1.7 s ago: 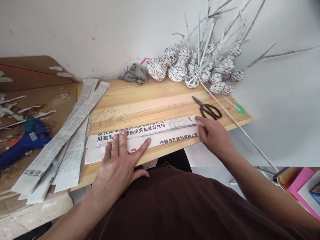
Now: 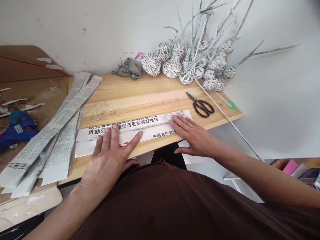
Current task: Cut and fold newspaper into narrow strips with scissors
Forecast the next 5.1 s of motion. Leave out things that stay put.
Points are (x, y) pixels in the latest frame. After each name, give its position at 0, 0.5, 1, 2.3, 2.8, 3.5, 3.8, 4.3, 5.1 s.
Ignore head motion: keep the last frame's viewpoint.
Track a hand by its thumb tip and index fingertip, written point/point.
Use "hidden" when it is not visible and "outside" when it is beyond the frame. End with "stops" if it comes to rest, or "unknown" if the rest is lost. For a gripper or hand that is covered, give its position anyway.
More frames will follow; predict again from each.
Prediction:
folded newspaper strip with red lettering: (135, 131) (136, 132) (135, 132) (143, 130) (147, 129) (149, 129) (147, 129) stops
left hand: (132, 155)/(141, 133) (130, 154)/(140, 133) (130, 153)/(140, 134) (130, 154)/(138, 131) (136, 157)/(137, 129) (137, 167)/(134, 141) (119, 172)/(114, 146) (97, 171)/(88, 152) (129, 152)/(127, 137)
right hand: (175, 151)/(171, 122) (187, 137)/(194, 110) (172, 141)/(181, 113) (137, 167)/(140, 125) (149, 153)/(155, 118) (152, 147)/(155, 118) (152, 147)/(156, 118) (154, 144)/(156, 118) (156, 149)/(157, 122)

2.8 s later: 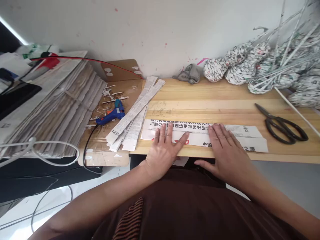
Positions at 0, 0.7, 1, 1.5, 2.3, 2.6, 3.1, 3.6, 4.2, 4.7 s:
folded newspaper strip with red lettering: (198, 135) (201, 135) (200, 135) (200, 135) (199, 137) (199, 142) (199, 143) (198, 139) (194, 137) (192, 137)
left hand: (179, 157)/(188, 132) (181, 167)/(183, 142) (166, 164)/(167, 141) (151, 155)/(150, 139) (178, 150)/(179, 136) (179, 160)/(179, 143) (176, 157)/(178, 145) (169, 147)/(173, 141) (163, 132)/(154, 131) (160, 131)/(153, 131)
right hand: (194, 159)/(209, 126) (198, 154)/(210, 126) (198, 153)/(210, 126) (200, 152)/(210, 127) (202, 158)/(211, 130) (209, 158)/(211, 138) (216, 158)/(210, 146) (223, 151)/(217, 146) (224, 136)/(239, 140) (229, 132)/(234, 136)

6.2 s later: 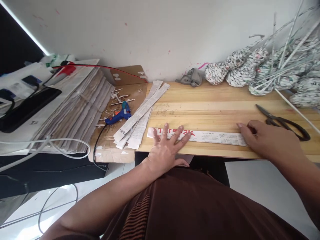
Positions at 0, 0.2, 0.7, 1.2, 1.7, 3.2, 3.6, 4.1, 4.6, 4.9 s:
folded newspaper strip with red lettering: (198, 136) (197, 135) (196, 135) (193, 136) (199, 135) (202, 134) (201, 134) (202, 136) (208, 140) (202, 144)
left hand: (188, 165)/(191, 133) (186, 164)/(191, 134) (179, 154)/(190, 135) (178, 154)/(187, 134) (162, 152)/(160, 130) (207, 168)/(198, 131) (171, 151)/(159, 127) (178, 132)/(176, 128) (192, 140)/(187, 138) (182, 141)/(167, 143)
right hand: (237, 125)/(248, 133) (242, 125)/(249, 132) (211, 149)/(211, 131) (222, 156)/(229, 133) (233, 154)/(250, 131) (229, 152)/(237, 130) (228, 152)/(236, 130) (233, 144)/(230, 133) (203, 144)/(202, 136) (200, 143)/(205, 146)

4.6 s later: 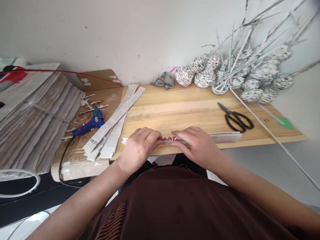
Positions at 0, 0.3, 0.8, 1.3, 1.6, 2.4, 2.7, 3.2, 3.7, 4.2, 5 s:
folded newspaper strip with red lettering: (178, 139) (172, 143) (172, 144) (173, 105) (177, 114) (170, 124) (170, 130) (169, 140) (166, 145) (171, 142) (147, 115)
left hand: (163, 142)/(160, 139) (154, 143)/(141, 147) (140, 145)/(138, 148) (142, 116)/(138, 133) (154, 121)/(153, 136) (162, 144)/(160, 147) (157, 149)/(158, 155) (153, 173)/(150, 165) (141, 185)/(140, 180) unknown
right hand: (173, 143)/(173, 136) (170, 143)/(176, 145) (185, 133)/(198, 140) (195, 117)/(191, 129) (145, 147)/(153, 152) (145, 171)/(149, 178) (140, 178)/(143, 188) (152, 158)/(155, 167) (193, 116)/(199, 119) (212, 92)/(215, 104) (234, 120)/(239, 119)

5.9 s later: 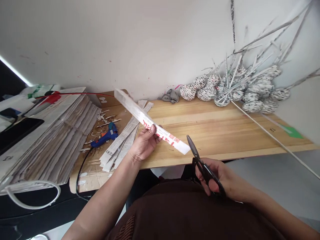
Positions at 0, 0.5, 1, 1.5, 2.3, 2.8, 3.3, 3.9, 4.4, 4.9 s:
folded newspaper strip with red lettering: (149, 123) (144, 123) (147, 130) (149, 133) (147, 136) (141, 134) (138, 134) (137, 132) (145, 133) (147, 135)
black scissors: (202, 167) (215, 179) (220, 176) (217, 178) (216, 181) (210, 187) (204, 187) (200, 183) (197, 182) (196, 180)
left hand: (156, 125)/(155, 127) (144, 120)/(144, 121) (150, 128)/(150, 129) (146, 129)/(148, 130) (154, 139)/(154, 136) (153, 141)/(156, 136) (152, 141)/(155, 136) (151, 140)/(153, 134) (154, 135)/(151, 132) (156, 135)/(153, 133)
right hand: (210, 185)/(200, 177) (233, 197)/(199, 187) (228, 183)/(193, 184) (227, 184)/(192, 185) (222, 180)/(192, 193) (217, 188)/(194, 197) (213, 192)/(195, 197) (194, 188)/(202, 195) (189, 194)/(199, 193) (192, 182)/(201, 191)

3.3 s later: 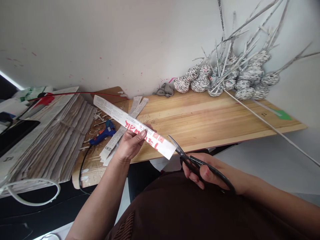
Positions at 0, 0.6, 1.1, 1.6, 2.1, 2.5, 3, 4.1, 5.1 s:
folded newspaper strip with red lettering: (134, 126) (133, 124) (141, 125) (143, 127) (146, 127) (150, 131) (151, 132) (156, 130) (156, 135)
black scissors: (194, 163) (192, 163) (191, 163) (191, 161) (189, 160) (191, 160) (191, 161) (203, 162) (190, 133)
left hand: (147, 132)/(150, 127) (147, 131)/(149, 126) (149, 126)/(147, 125) (151, 126)/(149, 125) (153, 128)/(150, 125) (158, 132)/(157, 130) (160, 134)/(159, 132) (155, 127)/(156, 126) (154, 134)/(154, 134)
right hand: (203, 169)/(190, 178) (187, 169)/(197, 177) (184, 176)/(194, 175) (186, 166)/(196, 174) (184, 173)/(198, 172) (182, 171)/(198, 172) (182, 173)/(197, 173) (196, 160)/(204, 176) (180, 144)/(188, 139)

